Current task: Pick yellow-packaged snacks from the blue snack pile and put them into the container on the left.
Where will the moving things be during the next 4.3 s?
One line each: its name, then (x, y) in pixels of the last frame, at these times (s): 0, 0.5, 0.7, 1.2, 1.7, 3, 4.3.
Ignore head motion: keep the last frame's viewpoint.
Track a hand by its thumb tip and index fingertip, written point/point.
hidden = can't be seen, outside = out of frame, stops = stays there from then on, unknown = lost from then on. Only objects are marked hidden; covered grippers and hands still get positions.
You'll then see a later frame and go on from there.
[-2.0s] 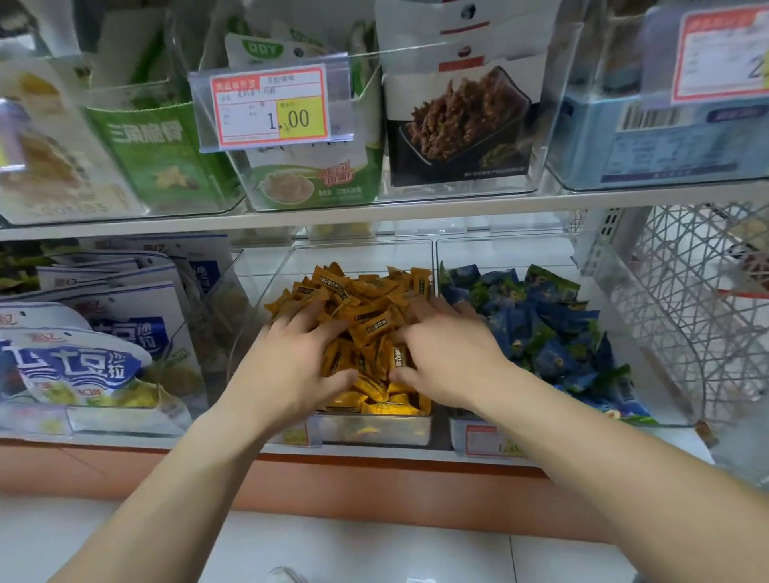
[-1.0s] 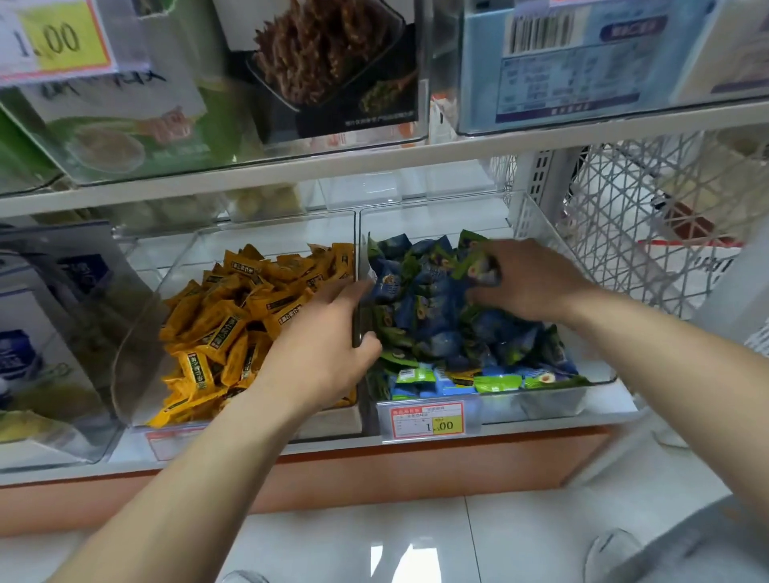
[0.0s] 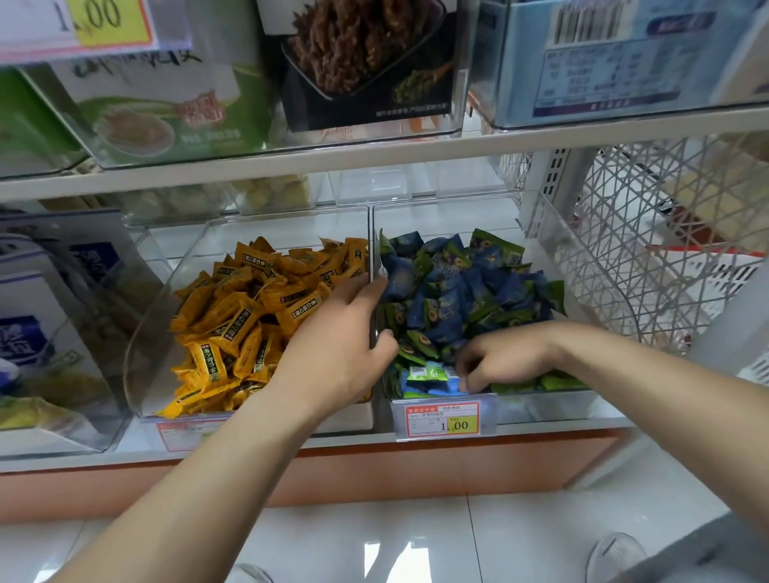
yellow snack packet: hidden (460, 338) (446, 296) (393, 299) (387, 309) (390, 311) (379, 294)
left hand: (391, 324)/(386, 267) (398, 329)/(386, 268) (438, 319)/(432, 258) (406, 295)/(393, 286) (398, 311)/(390, 292) (404, 312)/(395, 294) (388, 291)/(389, 274)
right hand: (456, 387)/(463, 387) (466, 349)/(449, 328) (455, 313)/(455, 289) (459, 319)/(467, 328) (444, 393)/(440, 368) (442, 389)/(437, 381) (477, 354)/(448, 370)

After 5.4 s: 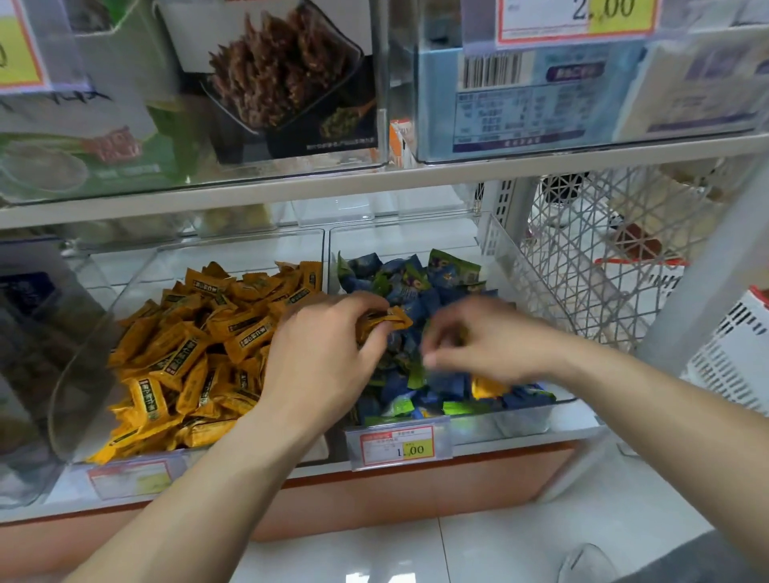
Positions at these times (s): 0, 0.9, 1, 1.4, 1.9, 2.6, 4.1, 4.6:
yellow snack packet: (384, 321) (355, 315) (350, 303) (348, 297) (346, 289) (275, 277) hidden hidden
yellow snack packet: (487, 386) (469, 372) (465, 355) (431, 329) (397, 340) (285, 276) hidden hidden
yellow snack packet: hidden (431, 377) (434, 362) (381, 309) (326, 293) (256, 275) hidden hidden
left hand: (391, 319)/(386, 302) (359, 316)/(355, 282) (354, 306)/(352, 269) (361, 283)/(370, 274) (358, 290)/(356, 299) (299, 283)/(283, 270) (343, 372)/(331, 331) (339, 372)/(329, 330)
right hand: (423, 360)/(427, 356) (409, 352)/(400, 351) (411, 330)/(402, 332) (395, 279)/(388, 276) (404, 332)/(375, 291) (350, 299)/(355, 272) (353, 481)/(342, 435) (395, 400)/(447, 404)

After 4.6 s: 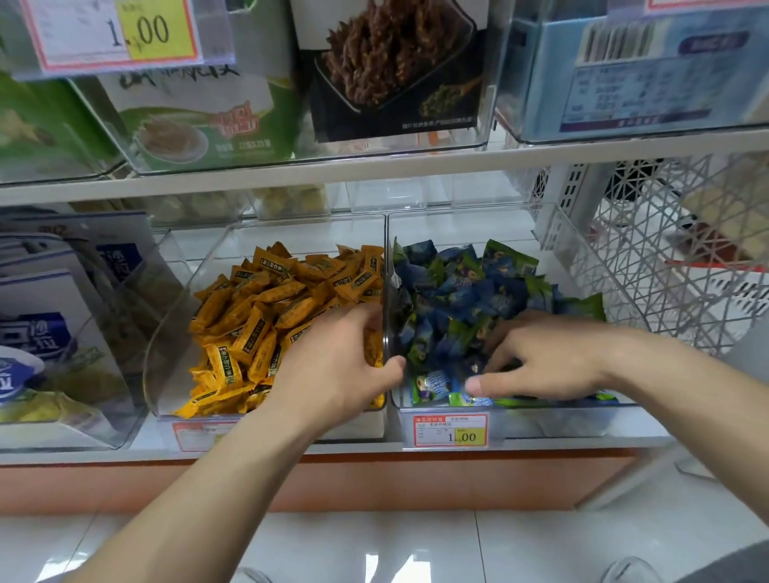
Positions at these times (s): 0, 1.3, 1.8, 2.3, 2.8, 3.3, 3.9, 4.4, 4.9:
yellow snack packet: hidden hidden hidden hidden hidden hidden (460, 297) (380, 248) hidden
left hand: (405, 354)/(394, 313) (408, 351)/(392, 312) (407, 354)/(390, 312) (409, 350)/(391, 311) (409, 351)/(391, 307) (423, 343)/(395, 284) (460, 300)/(457, 302) (398, 249)/(376, 239) (478, 262)/(435, 257)
right hand: (463, 385)/(509, 395) (408, 344)/(395, 288) (454, 356)/(435, 334) (421, 298)/(419, 259) (438, 342)/(431, 321) (481, 270)/(481, 246) (475, 314)/(486, 281) (508, 295)/(511, 270) (500, 266)/(533, 241)

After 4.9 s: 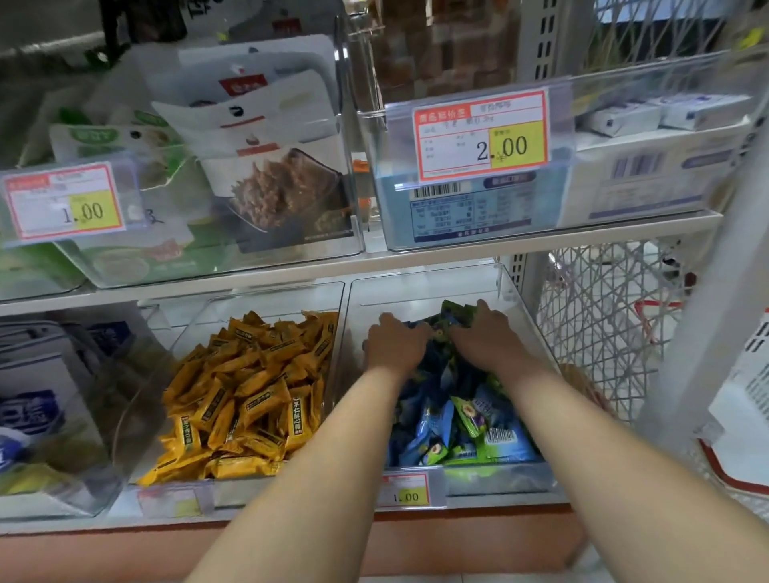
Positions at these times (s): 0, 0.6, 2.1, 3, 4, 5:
yellow snack packet: hidden hidden hidden (449, 326) (468, 367) (464, 347)
left hand: (425, 322)/(391, 317) (441, 302)/(438, 321) (440, 322)/(431, 339) (439, 320)/(442, 319) (435, 357)/(429, 355) (435, 332)/(441, 322)
right hand: (446, 325)/(480, 298) (441, 309)/(433, 318) (434, 420)/(429, 391) (453, 370)/(453, 335) (475, 373)/(457, 356) (464, 350)/(471, 323)

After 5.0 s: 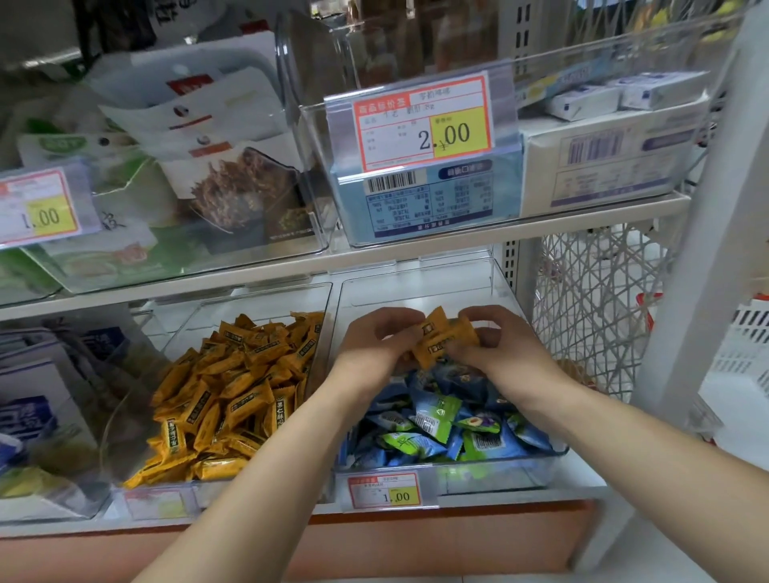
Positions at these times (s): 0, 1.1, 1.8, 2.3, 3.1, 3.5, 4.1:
yellow snack packet: (446, 344) (452, 369) (451, 368) (459, 361) (259, 328) hidden hidden
yellow snack packet: (430, 326) (454, 358) (454, 356) (462, 350) hidden hidden hidden
left hand: (417, 329)/(423, 319) (462, 334)/(451, 328) (444, 347)/(442, 334) (433, 312)/(430, 296) (227, 360)/(226, 347) (209, 355)/(202, 327) (425, 405)/(407, 375)
right hand: (445, 346)/(452, 319) (440, 378)/(448, 356) (438, 373)/(446, 363) (442, 367)/(451, 339) (243, 330)/(241, 317) (255, 339)/(266, 327) (443, 377)/(478, 348)

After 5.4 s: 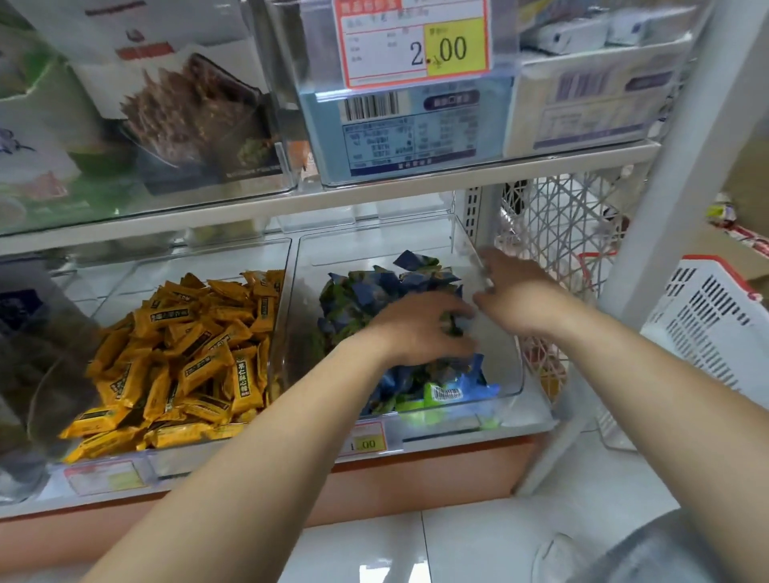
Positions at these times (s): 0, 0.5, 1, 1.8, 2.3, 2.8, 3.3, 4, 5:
yellow snack packet: hidden hidden hidden hidden hidden (410, 333) (396, 324) (374, 310) hidden
left hand: (478, 343)/(472, 321) (396, 326)/(387, 304) (424, 346)/(410, 345) (441, 339)/(429, 313) (442, 350)/(439, 324) (405, 300)/(403, 301) (413, 329)/(419, 317) (383, 320)/(382, 296) (398, 326)/(336, 304)
right hand: (476, 294)/(474, 251) (482, 295)/(467, 266) (482, 295)/(470, 264) (485, 300)/(470, 263) (483, 298)/(476, 266) (434, 300)/(424, 260) (438, 318)/(424, 282) (390, 303)/(388, 294) (400, 328)/(401, 340)

